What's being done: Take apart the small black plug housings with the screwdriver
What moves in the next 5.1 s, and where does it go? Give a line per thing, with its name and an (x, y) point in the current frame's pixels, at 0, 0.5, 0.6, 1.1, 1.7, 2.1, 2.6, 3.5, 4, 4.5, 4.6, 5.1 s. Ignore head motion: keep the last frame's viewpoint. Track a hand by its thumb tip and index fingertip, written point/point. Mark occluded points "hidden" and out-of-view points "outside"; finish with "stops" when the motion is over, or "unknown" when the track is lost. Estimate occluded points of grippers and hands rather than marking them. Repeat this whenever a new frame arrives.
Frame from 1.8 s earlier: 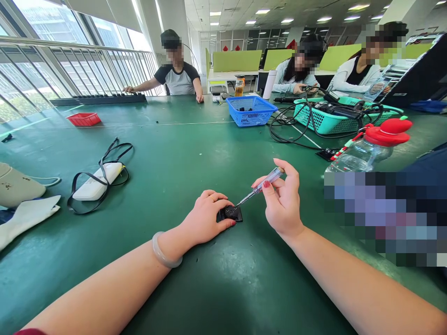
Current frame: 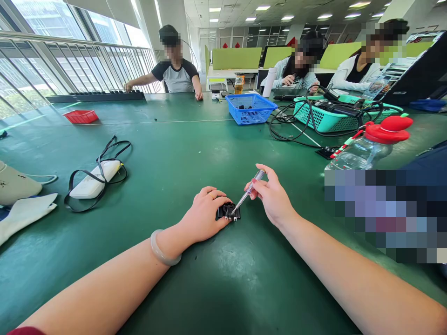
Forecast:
clear-handled screwdriver: (248, 192) (252, 190) (248, 191) (251, 186) (252, 190) (234, 202) (238, 192) (263, 176) (262, 178) (258, 179) (256, 183) (254, 181)
black rectangular plug housing: (228, 211) (227, 209) (226, 206) (222, 200) (224, 202) (222, 203) (225, 201) (210, 200) (212, 211) (173, 239) (144, 243) (75, 231)
round black insert with metal contacts: (232, 216) (234, 218) (234, 218) (234, 218) (234, 218) (234, 218) (234, 218) (234, 215) (237, 231) hidden hidden hidden
left hand: (229, 218)/(233, 206) (226, 213)/(233, 197) (226, 213)/(233, 197) (221, 206)/(225, 192) (221, 208)/(226, 190) (224, 208)/(229, 196) (223, 208)/(230, 193) (236, 218)/(237, 198) (250, 238)/(249, 216) (195, 254)/(199, 253) (166, 244)/(169, 245) (87, 230)/(92, 223)
right hand: (250, 178)/(254, 167) (253, 187)/(258, 167) (248, 189)/(251, 171) (249, 185)/(256, 173) (251, 192)/(254, 175) (237, 201)/(230, 193) (241, 194)/(231, 183) (264, 177)/(274, 157) (264, 174)/(272, 156) (260, 178)/(265, 159) stops

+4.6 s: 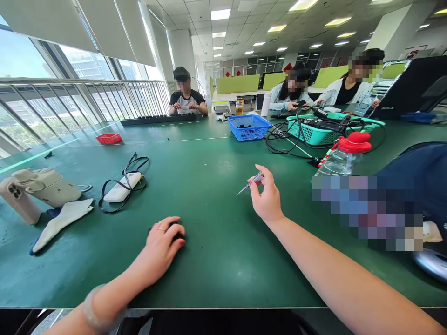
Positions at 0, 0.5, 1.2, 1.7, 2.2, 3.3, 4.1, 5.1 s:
black rectangular plug housing: (162, 233) (111, 223) (110, 218) (111, 216) (112, 222) (114, 215) (108, 220) (186, 209)
left hand: (179, 234)/(181, 236) (120, 222)/(122, 218) (105, 205)/(105, 205) (108, 208)/(109, 207) (111, 217)/(109, 211) (118, 217)/(120, 207) (112, 223)/(115, 211) (186, 212)/(192, 201)

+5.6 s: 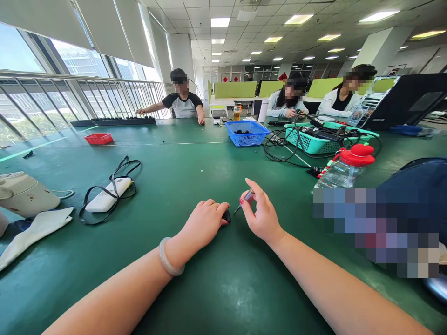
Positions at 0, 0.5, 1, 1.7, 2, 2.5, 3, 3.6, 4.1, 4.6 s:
clear-handled screwdriver: (242, 203) (250, 197) (244, 200) stops
right hand: (243, 199)/(244, 179) (251, 197)/(258, 181) (247, 202)/(253, 189) (249, 198)/(251, 185) (252, 192)/(253, 180) (251, 189)/(254, 179) stops

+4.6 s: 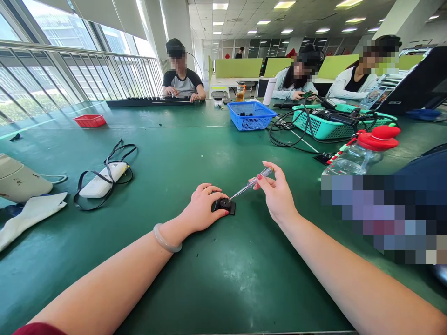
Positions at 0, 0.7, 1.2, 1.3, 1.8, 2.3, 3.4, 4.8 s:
right hand: (256, 173)/(261, 165) (251, 177)/(256, 168) (257, 174)/(262, 166) (257, 175)/(262, 167) (255, 176)/(261, 163) (255, 175)/(252, 177) stops

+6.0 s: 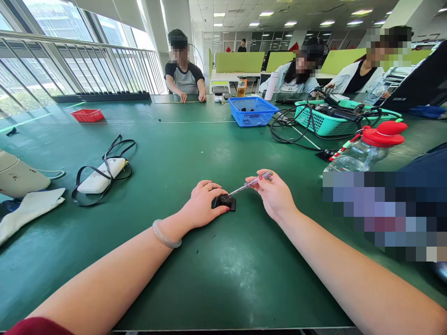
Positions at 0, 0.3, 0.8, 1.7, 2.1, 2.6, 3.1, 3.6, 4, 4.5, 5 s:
clear-handled screwdriver: (250, 184) (252, 184) (253, 185) (253, 188) (252, 208) (247, 212) (245, 216) (255, 198) (254, 190) (244, 190) (252, 190)
round black insert with metal contacts: hidden hidden hidden (222, 194) (222, 195) (223, 194) (224, 196) (245, 198) stops
square black socket insert: hidden hidden hidden hidden hidden hidden hidden (223, 197) (223, 199) (227, 206) (228, 206)
left hand: (227, 209)/(228, 197) (227, 209)/(228, 197) (227, 209)/(228, 197) (224, 203)/(225, 193) (224, 203)/(225, 194) (225, 203)/(224, 194) (225, 204)/(225, 195) (226, 205)/(226, 195) (226, 208)/(224, 195) (230, 218)/(227, 203) (230, 220)/(228, 203)
right hand: (254, 173)/(259, 175) (256, 173)/(262, 175) (256, 171)/(263, 175) (250, 178)/(251, 188) (238, 204)/(240, 215) (233, 214)/(238, 223) (229, 219)/(237, 224) (242, 192)/(244, 205) (241, 184)/(252, 191) (241, 188)/(245, 187) (256, 181)/(253, 187)

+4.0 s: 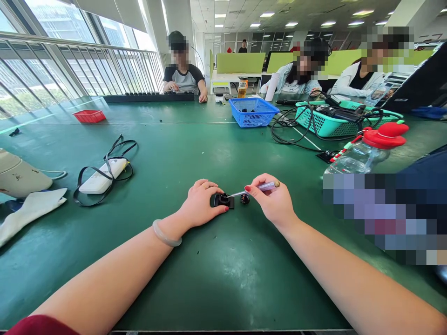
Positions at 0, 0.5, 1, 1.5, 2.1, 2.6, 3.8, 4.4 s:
clear-handled screwdriver: (254, 190) (245, 190) (252, 190) (256, 187) (249, 197) (250, 205) (273, 181) (267, 183)
black rectangular plug housing: (223, 202) (227, 208) (227, 209) (228, 207) (227, 209) (226, 206) (225, 191) (217, 198)
square black socket insert: (223, 199) (228, 206) stops
left hand: (226, 208)/(224, 194) (231, 218)/(228, 203) (230, 219)/(228, 203) (230, 218)/(228, 203) (230, 219)/(227, 202) (231, 218)/(226, 202) (226, 196)/(226, 181) (219, 195)/(219, 194)
right hand: (242, 184)/(252, 191) (242, 188)/(246, 187) (256, 181)/(254, 187) (259, 178)/(258, 185) (238, 197)/(249, 198) (249, 207)/(246, 209) (280, 176)/(271, 181) (272, 168)/(269, 178)

